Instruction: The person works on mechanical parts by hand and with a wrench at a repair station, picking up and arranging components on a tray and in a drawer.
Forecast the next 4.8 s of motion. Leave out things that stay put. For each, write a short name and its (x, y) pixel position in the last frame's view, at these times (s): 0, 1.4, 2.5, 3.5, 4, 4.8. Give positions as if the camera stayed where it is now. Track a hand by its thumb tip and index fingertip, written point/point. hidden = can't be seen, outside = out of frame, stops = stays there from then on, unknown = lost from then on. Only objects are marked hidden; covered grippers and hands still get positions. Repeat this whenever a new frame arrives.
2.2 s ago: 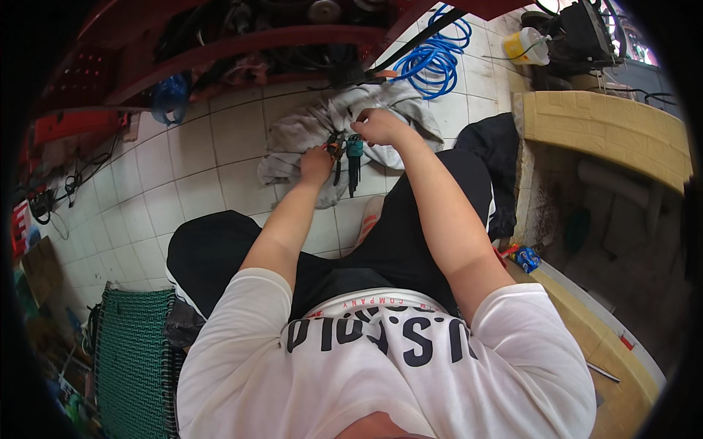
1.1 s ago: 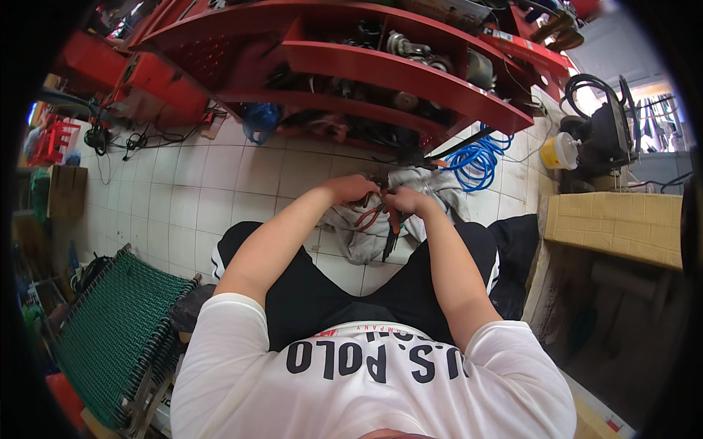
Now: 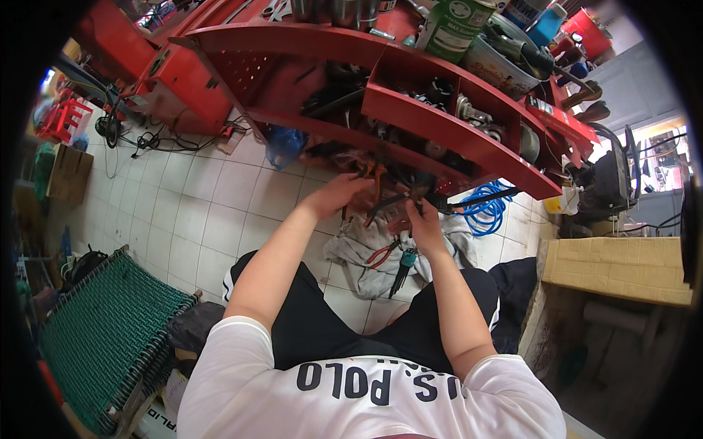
orange and black pliers: (376, 178) (293, 80) hidden hidden hidden hidden
black-handled pliers: (391, 203) (394, 212) (406, 212) (389, 196) (261, 73) hidden
left hand: (372, 180)/(377, 187) (295, 90)/(275, 84) (335, 100)/(325, 96) (393, 220)/(386, 197) (276, 87)/(259, 90) (303, 96)/(269, 84)
right hand: (406, 202)/(398, 193) (413, 218)/(407, 200) (412, 221)/(406, 206) (413, 195)/(401, 186) (456, 180)/(409, 166) (460, 192)/(419, 182)

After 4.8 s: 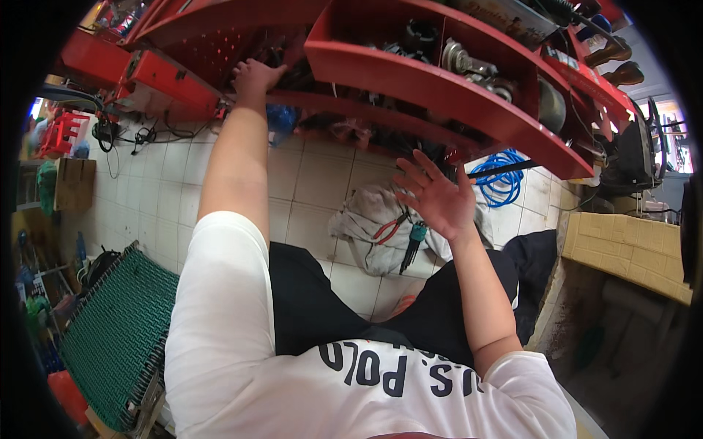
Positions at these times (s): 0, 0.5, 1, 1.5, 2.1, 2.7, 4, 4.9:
red-handled pliers: (388, 229) (388, 229) (395, 224) (394, 231) (391, 181) (360, 180) (268, 53) hidden
left hand: (284, 69)/(247, 62) (319, 87)/(304, 69) (387, 236)/(385, 223) (390, 228)/(383, 230) (379, 187)/(370, 201) (362, 206)/(359, 168) (282, 60)/(255, 58) (366, 210)/(356, 201)
right hand: (465, 162)/(415, 152) (442, 174)/(424, 175) (422, 179)/(408, 182) (414, 183)/(405, 186) (385, 190)/(383, 206) (372, 179)/(354, 172) (383, 201)/(373, 198) (402, 238)/(416, 239)

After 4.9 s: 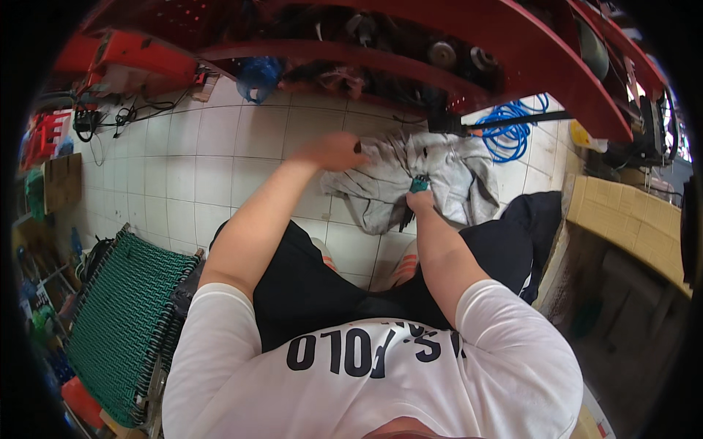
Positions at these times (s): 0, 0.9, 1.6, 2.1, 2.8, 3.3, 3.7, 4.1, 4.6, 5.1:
green hex key holder: (418, 185) (398, 158) (402, 145) (398, 153) (396, 162) (398, 165) (400, 158) (406, 159) (429, 157) (428, 162)
bunch of black hex keys: (408, 215) (416, 200) (428, 199) (433, 198) (440, 205) (438, 199) (443, 194) (452, 190) (467, 185) (463, 187)
left hand: (377, 160)/(366, 150) (404, 140)/(386, 125) (407, 134)/(393, 127) (403, 140)/(394, 157) (402, 143)/(396, 156) (401, 144)/(393, 159) (393, 131)/(384, 152) (378, 123)/(375, 145) (359, 136)/(359, 153) (382, 155)/(367, 158)
right hand: (416, 192)/(430, 194) (395, 175)/(404, 157) (384, 156)/(394, 143) (388, 169)/(397, 172) (392, 180)/(405, 175) (392, 183)/(403, 176) (397, 179)/(410, 175) (402, 180)/(414, 175) (428, 178)/(439, 176) (426, 184)/(434, 179)

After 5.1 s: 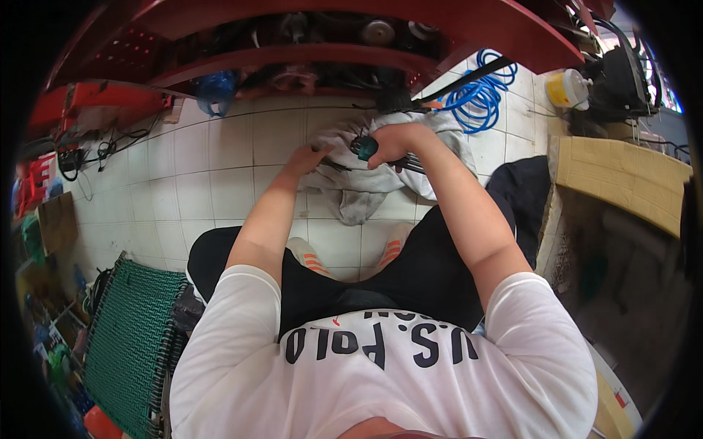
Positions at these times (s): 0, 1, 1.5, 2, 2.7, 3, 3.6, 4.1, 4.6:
green hex key holder: (365, 147) (329, 154) (335, 141) (350, 143) (365, 132) (366, 139) (346, 141) (337, 143) (340, 141)
bunch of black hex keys: (410, 164) (312, 158) (313, 149) (299, 153) (340, 153) (339, 156) (331, 169) stops
left hand: (330, 151)/(317, 157) (334, 121)/(323, 135) (319, 113)/(307, 125) (292, 118)/(285, 126) (339, 130)/(336, 133) (328, 149)/(324, 150) (320, 130)/(316, 136) (335, 134)/(330, 132) (314, 120)/(309, 117)
right hand: (370, 169)/(380, 162) (339, 174)/(337, 151) (344, 159)/(332, 133) (355, 164)/(337, 134) (369, 153)/(371, 137) (371, 159)/(375, 146) (348, 162)/(353, 147) (340, 163)/(344, 143) (341, 161)/(359, 158)

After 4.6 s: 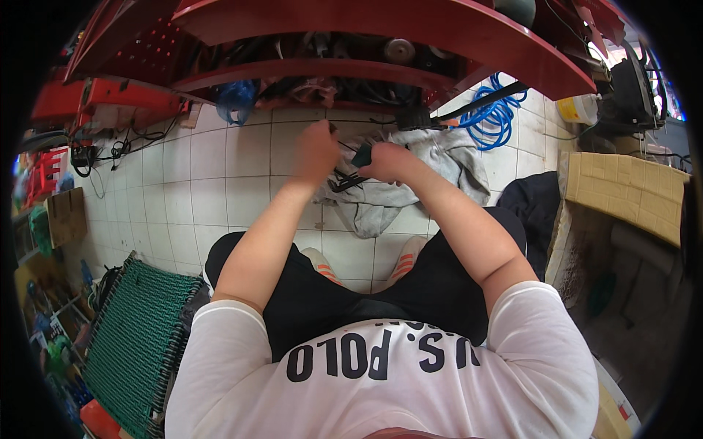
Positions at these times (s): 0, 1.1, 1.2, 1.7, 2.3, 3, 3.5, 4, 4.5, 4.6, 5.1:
green hex key holder: (362, 156) (385, 172) (381, 172) hidden hidden (391, 176) (391, 176) (391, 171) (391, 167) (395, 165) (396, 159)
left hand: (338, 134)/(333, 131) (333, 170)/(324, 171) (330, 166)/(323, 166) (359, 156)/(350, 151) (340, 172)/(333, 167) (346, 181)/(339, 178) (347, 186)/(338, 183) (343, 137)/(335, 133) (328, 165)/(322, 164) (329, 165)/(324, 166) (340, 170)/(332, 166)
right hand: (362, 175)/(380, 173) (383, 190)/(398, 186) (379, 192)/(395, 186) (377, 177)/(386, 162) (349, 197)/(356, 185) (337, 207)/(341, 195) (339, 213)/(346, 200) (355, 167)/(361, 163) (383, 175)/(400, 161) (387, 175)/(406, 157) (388, 168)/(406, 151)

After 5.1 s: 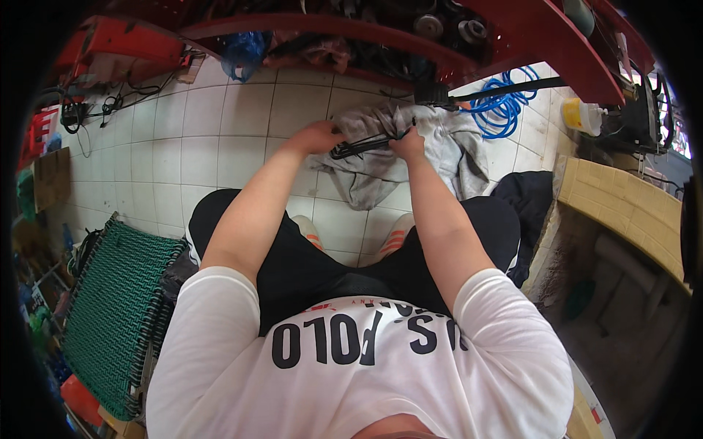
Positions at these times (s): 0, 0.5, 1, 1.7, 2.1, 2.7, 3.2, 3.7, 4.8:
green hex key holder: (400, 135) (382, 110) (359, 101) (313, 94) (305, 101) (309, 104) (307, 106) (314, 104) (321, 105)
bunch of black hex keys: (360, 146) (360, 146) (360, 146) (360, 146) (360, 146) (337, 148) (338, 154) (349, 146) (351, 144)
left hand: (346, 137)/(337, 133) (363, 115)/(360, 101) (365, 126)/(357, 93) (323, 111)/(308, 89) (314, 118)/(302, 99) (316, 119)/(304, 102) (316, 122)/(303, 105) (322, 119)/(310, 105) (329, 120)/(317, 106)
right hand: (390, 143)/(410, 129) (386, 131)/(389, 90) (364, 136)/(372, 81) (363, 151)/(361, 141) (364, 150)/(359, 140) (347, 155)/(351, 141) (356, 155)/(352, 150) (359, 152)/(361, 144) (354, 149)/(357, 140)

